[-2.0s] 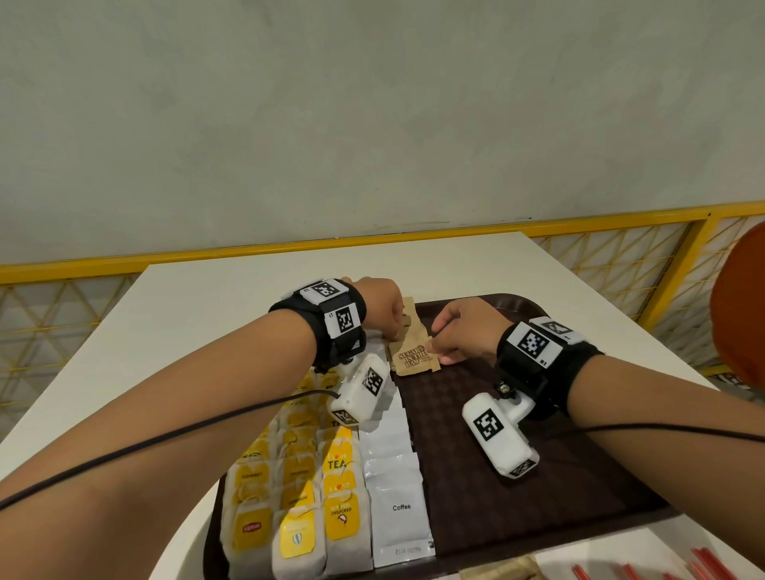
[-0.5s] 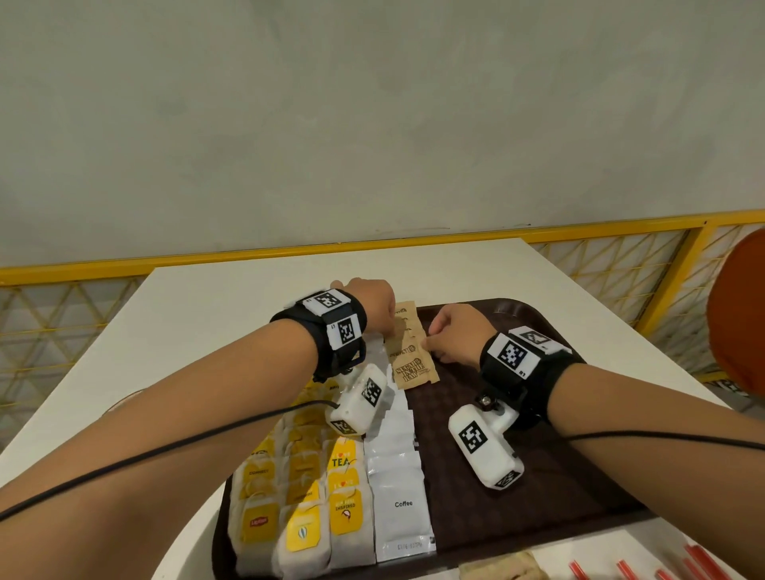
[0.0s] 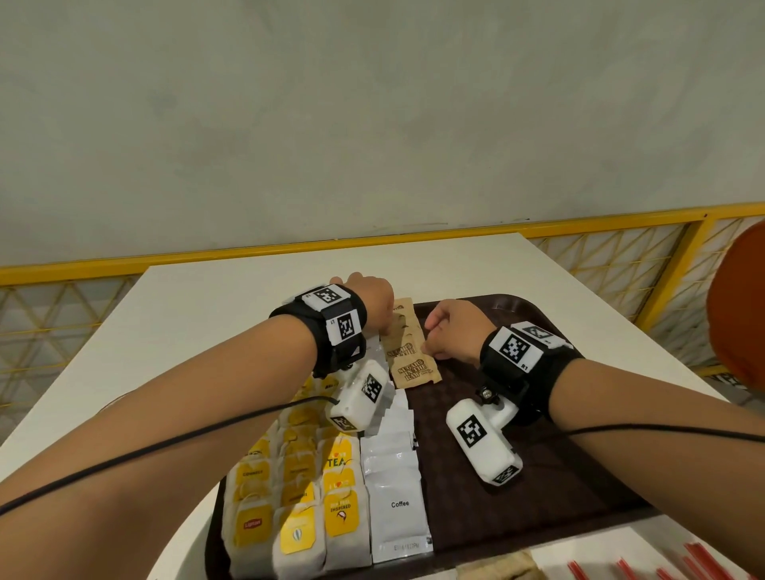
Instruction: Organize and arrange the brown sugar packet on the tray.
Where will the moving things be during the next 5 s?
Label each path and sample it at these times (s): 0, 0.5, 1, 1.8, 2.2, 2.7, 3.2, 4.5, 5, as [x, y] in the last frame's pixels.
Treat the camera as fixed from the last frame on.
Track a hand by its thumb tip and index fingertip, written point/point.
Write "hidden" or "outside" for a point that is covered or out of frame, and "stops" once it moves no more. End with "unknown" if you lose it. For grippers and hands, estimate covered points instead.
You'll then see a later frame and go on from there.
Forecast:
stack of brown sugar packets: [502, 568] [502, 568] [502, 568] [502, 568] [502, 568] [502, 568] [502, 568] [481, 387] [415, 412]
left hand: [391, 326]/[382, 320] [391, 325]/[386, 318] [388, 315]/[385, 313] [397, 333]/[387, 323] [397, 334]/[387, 324] [362, 291]/[373, 298] [437, 507]/[445, 514] outside outside/[319, 564]
right hand: [424, 352]/[425, 331] [421, 347]/[424, 325] [427, 355]/[435, 335] [428, 348]/[432, 333] [422, 349]/[428, 336] [409, 338]/[402, 317] outside/[493, 573] [521, 574]/[491, 524] outside/[397, 527]

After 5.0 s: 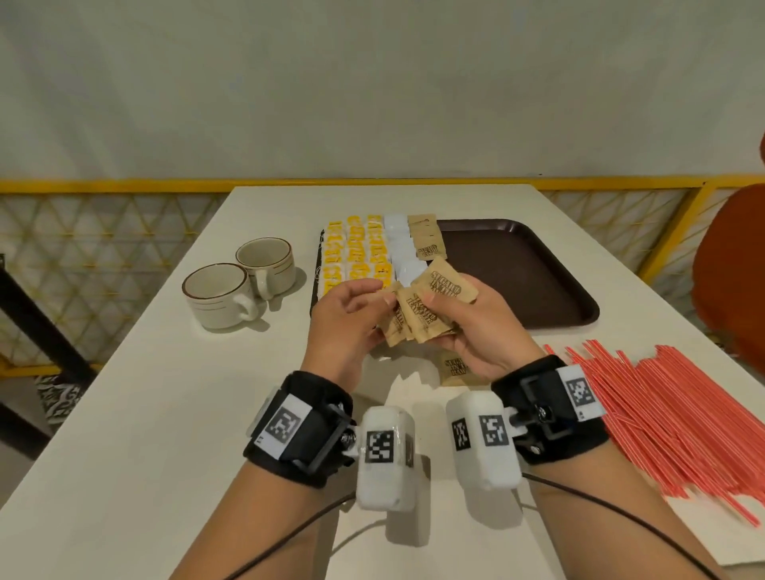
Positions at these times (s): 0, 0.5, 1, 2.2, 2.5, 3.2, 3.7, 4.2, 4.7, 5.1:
stack of brown sugar packets: [430, 301] [445, 305] [443, 315] [422, 321] [428, 319] [427, 329] [435, 324] [423, 353] [430, 340] [419, 348]
left hand: [387, 297]/[383, 287] [406, 319]/[415, 308] [425, 329]/[426, 319] [401, 303]/[411, 299] [384, 309]/[404, 301] [384, 296]/[393, 294] [391, 312]/[382, 285] [418, 325]/[411, 301] [357, 299]/[352, 283] [409, 325]/[403, 305]
right hand: [425, 295]/[421, 282] [443, 299]/[447, 285] [443, 300]/[445, 288] [415, 329]/[420, 309] [423, 323]/[427, 307] [414, 326]/[409, 312] [431, 314]/[419, 296] [401, 358]/[391, 346] [414, 336]/[413, 316] [405, 352]/[407, 320]

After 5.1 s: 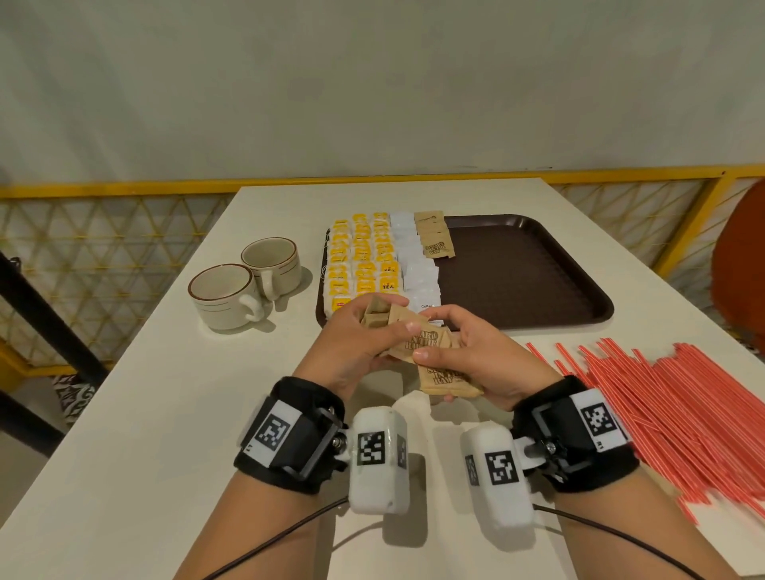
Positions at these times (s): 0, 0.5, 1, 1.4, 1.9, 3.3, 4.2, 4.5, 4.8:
stack of brown sugar packets: [427, 347] [437, 328] [428, 335] [411, 331] [406, 330] stops
left hand: [416, 325]/[409, 304] [383, 312]/[379, 296] [431, 345]/[419, 322] [409, 336]/[404, 311] [409, 328]/[417, 311] [364, 284]/[431, 307] [417, 299]/[429, 288] [426, 315]/[419, 290] [438, 330]/[433, 288]
right hand: [411, 353]/[413, 319] [435, 334]/[433, 292] [435, 316]/[424, 296] [483, 281]/[478, 261] [431, 310]/[406, 295] [386, 359]/[386, 308] [386, 356]/[381, 311] [407, 367]/[383, 294] [426, 343]/[401, 298]

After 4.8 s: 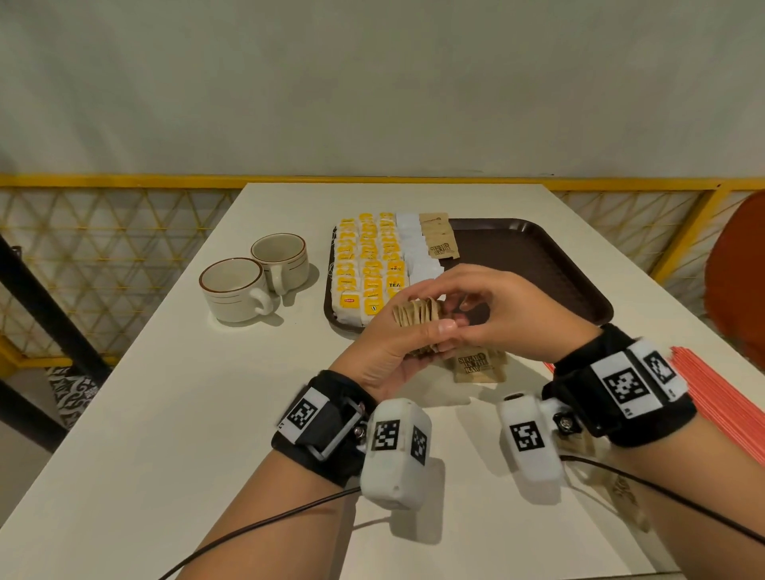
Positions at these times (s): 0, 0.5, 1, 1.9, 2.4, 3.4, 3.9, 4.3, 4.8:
stack of brown sugar packets: [417, 322] [429, 329] [392, 215] hidden hidden hidden hidden hidden [424, 212]
small bunch of brown sugar packets: hidden hidden [496, 228] [461, 246] [454, 246] [452, 257] stops
left hand: [448, 326]/[443, 286] [448, 315]/[463, 292] [412, 212]/[426, 222] [441, 233]/[440, 234] [436, 236]/[437, 237] [437, 240]/[435, 240] [438, 243]/[435, 243] [438, 246]/[437, 245] [440, 221]/[453, 195]
right hand: [437, 339]/[415, 294] [449, 345]/[438, 330] [498, 231]/[489, 215] [462, 250]/[460, 241] [460, 250]/[466, 242] [463, 266]/[465, 270] [467, 252]/[468, 253] [459, 256]/[468, 247] [464, 224]/[468, 229]

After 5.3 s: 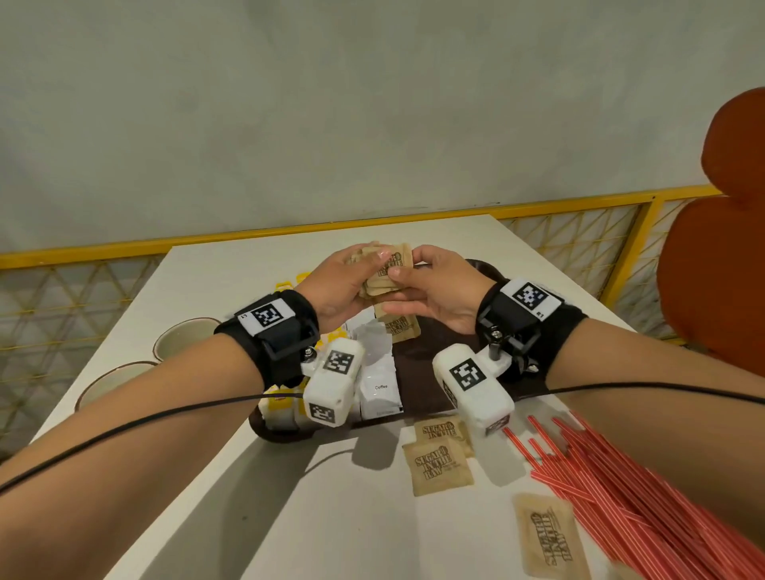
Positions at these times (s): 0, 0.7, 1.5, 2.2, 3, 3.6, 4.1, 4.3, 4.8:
stack of brown sugar packets: [382, 269] [369, 282] [370, 264] hidden hidden hidden hidden hidden [407, 285]
small bunch of brown sugar packets: hidden [400, 276] [410, 259] [425, 310] [414, 333] stops
left hand: [387, 251]/[399, 252] [375, 246]/[400, 258] [376, 243]/[376, 240] [395, 310]/[394, 311] [390, 312]/[388, 310] [392, 317]/[390, 316] [385, 306]/[386, 308] [373, 290]/[387, 301] [416, 264]/[429, 249]
right hand: [388, 270]/[391, 267] [399, 281]/[395, 275] [412, 265]/[405, 260] [430, 322]/[431, 319] [430, 344]/[429, 332] [433, 339]/[435, 324] [424, 342]/[431, 326] [427, 347]/[430, 330] [410, 283]/[404, 284]

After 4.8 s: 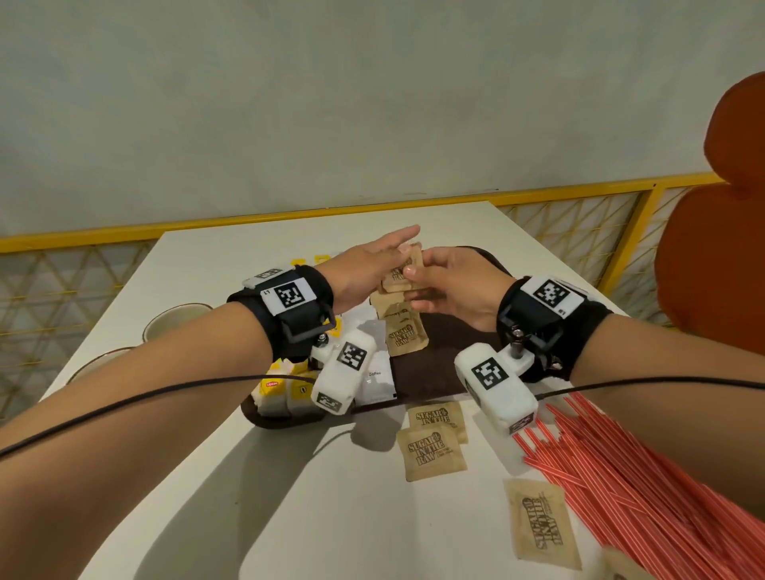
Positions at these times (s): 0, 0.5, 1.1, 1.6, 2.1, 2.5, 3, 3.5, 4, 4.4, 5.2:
stack of brown sugar packets: [402, 270] [419, 331] [412, 348] [410, 348] [411, 337] [412, 337] [410, 347] stops
small bunch of brown sugar packets: [405, 331] [405, 331] [405, 331] [405, 331] [405, 331] [405, 331] [405, 331] [405, 331] [394, 307] [391, 306] [397, 311]
left hand: [411, 250]/[424, 234] [400, 318]/[408, 318] [361, 289]/[370, 289] [361, 296]/[369, 293] [394, 321]/[391, 321] [397, 320]/[388, 314] [397, 319]/[383, 313] [372, 293]/[361, 288] [368, 289]/[362, 291] [366, 292]/[359, 293] [367, 289]/[366, 290]
right hand: [405, 268]/[399, 270] [423, 335]/[428, 333] [424, 350]/[435, 337] [424, 351]/[428, 343] [430, 340]/[430, 337] [431, 338]/[431, 337] [422, 348]/[432, 342] [424, 313]/[424, 310] [400, 300]/[409, 303] [408, 304]/[411, 298] [415, 323]/[420, 313]

